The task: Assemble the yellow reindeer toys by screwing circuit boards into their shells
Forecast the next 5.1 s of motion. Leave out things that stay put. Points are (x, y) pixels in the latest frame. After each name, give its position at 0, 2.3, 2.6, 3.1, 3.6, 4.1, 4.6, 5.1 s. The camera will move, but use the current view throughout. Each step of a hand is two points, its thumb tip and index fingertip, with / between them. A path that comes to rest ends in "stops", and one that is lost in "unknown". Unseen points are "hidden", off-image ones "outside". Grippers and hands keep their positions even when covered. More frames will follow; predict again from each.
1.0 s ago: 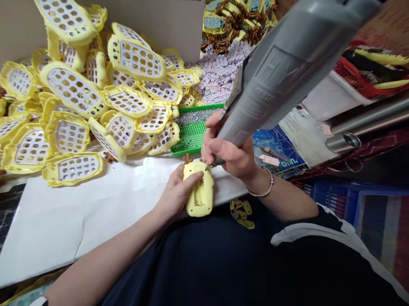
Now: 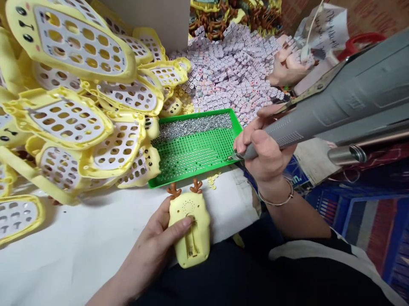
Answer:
gray electric screwdriver: (345, 102) hidden (340, 131) (345, 85) outside hidden hidden (309, 71)
assembled yellow reindeer toy: (190, 229) (187, 248) (188, 244) (194, 242) (187, 235) (187, 240) (188, 240) (186, 234)
left hand: (195, 215)/(192, 196) (195, 234)/(192, 217) (197, 234)/(194, 214) (203, 242)/(206, 211) (199, 246)/(193, 205) (198, 249)/(192, 207) (199, 249)/(191, 206) (194, 244)/(187, 200)

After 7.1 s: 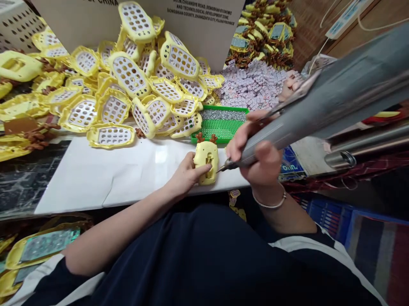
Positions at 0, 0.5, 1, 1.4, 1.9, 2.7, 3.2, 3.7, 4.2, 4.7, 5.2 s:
gray electric screwdriver: (332, 98) (327, 88) stops
assembled yellow reindeer toy: (206, 162) (194, 175) (193, 182) (234, 191) hidden hidden hidden hidden hidden hidden hidden
yellow back shell with antlers: hidden hidden hidden hidden hidden outside outside outside (79, 125) (174, 183) (171, 181)
green and brown circuit board: hidden hidden hidden hidden hidden hidden hidden hidden (134, 136) (168, 155) (168, 155)
left hand: (214, 165)/(206, 156) (188, 185)/(193, 171) (183, 186)/(187, 169) (189, 184)/(198, 167) (44, 123)/(44, 120) outside/(1, 158) outside unknown
right hand: (260, 144)/(250, 117) (201, 173)/(200, 159) (201, 192)/(197, 176) (240, 189)/(232, 184) (242, 204)/(241, 212) (102, 174)/(105, 178) (120, 169)/(122, 173) (114, 148)/(104, 143) (154, 144)/(153, 141) (200, 169)/(198, 168) (195, 160)/(194, 161)

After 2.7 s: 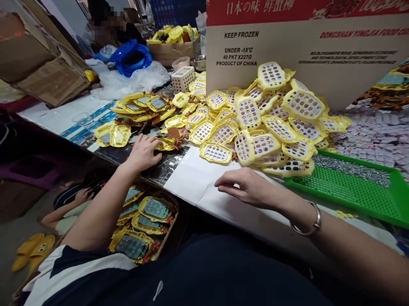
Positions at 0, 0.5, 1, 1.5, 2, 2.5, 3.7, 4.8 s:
yellow back shell with antlers: (163, 144) (157, 124) (205, 138) (246, 159) (261, 222) (260, 219) (248, 214) (246, 213)
green and brown circuit board: hidden hidden hidden (261, 172) (278, 197) (278, 197) (261, 196) (257, 193)
left hand: (161, 153)/(163, 150) (155, 117)/(150, 119) (206, 121)/(192, 123) (245, 158)/(236, 155) (261, 240)/(262, 242) (261, 240)/(260, 223) (252, 188)/(250, 190) (255, 190)/(254, 178)
right hand: (217, 187)/(215, 190) (227, 188)/(224, 190) (230, 170)/(222, 163) (262, 179)/(262, 175) (295, 224)/(290, 219) (301, 213)/(293, 211) (269, 220)/(269, 224) (266, 214)/(264, 218)

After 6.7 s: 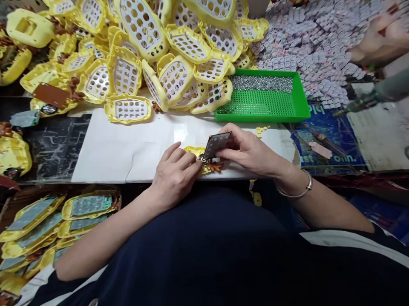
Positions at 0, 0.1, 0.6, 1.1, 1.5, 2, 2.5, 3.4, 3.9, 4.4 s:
yellow back shell with antlers: (197, 161) (194, 160) (192, 159) (191, 159) (191, 159) (184, 158) (181, 159) (183, 160) (189, 161) (203, 156)
green and brown circuit board: (217, 145) (217, 145) (203, 144) (195, 143) (194, 145) (189, 148) (187, 156) (191, 159) (189, 160) (202, 155)
left hand: (198, 163)/(201, 166) (199, 168)/(202, 166) (195, 164)/(199, 164) (194, 162)/(200, 161) (195, 161)/(202, 160) (180, 169)/(174, 141) (185, 171)/(170, 131) (192, 172)/(173, 134) (195, 173)/(195, 152) (202, 164)/(207, 164)
right hand: (215, 153)/(219, 143) (216, 153)/(219, 142) (207, 149)/(198, 138) (200, 147)/(183, 131) (199, 149)/(185, 138) (194, 149)/(194, 144) (189, 151)/(178, 149) (193, 168)/(187, 154) (193, 165)/(188, 153) (364, 113)/(284, 117)

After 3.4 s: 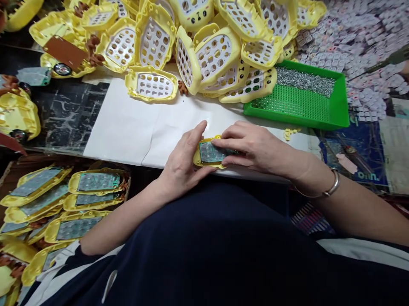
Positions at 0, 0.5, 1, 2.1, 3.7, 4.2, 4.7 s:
gray electric screwdriver: (396, 58) (396, 58) (396, 58) outside hidden hidden hidden
yellow back shell with antlers: (214, 153) (214, 154) (231, 151) (255, 152) (260, 150) stops
green and brown circuit board: (216, 152) (215, 153) (230, 150) (255, 153) (261, 149) stops
left hand: (218, 166)/(210, 122) (219, 168)/(228, 146) (228, 160)/(235, 160) (250, 158)/(260, 157) (262, 158)/(263, 157) stops
right hand: (220, 162)/(211, 147) (217, 159)/(212, 145) outside/(348, 123) outside/(405, 34) unknown

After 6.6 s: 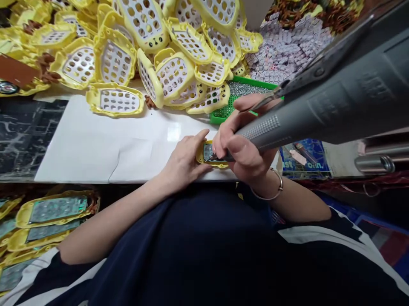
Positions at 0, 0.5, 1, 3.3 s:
gray electric screwdriver: hidden hidden (375, 72) outside
yellow back shell with antlers: (214, 154) (213, 154) (219, 154) (186, 157)
green and brown circuit board: (215, 153) (213, 153) (219, 153) (187, 155)

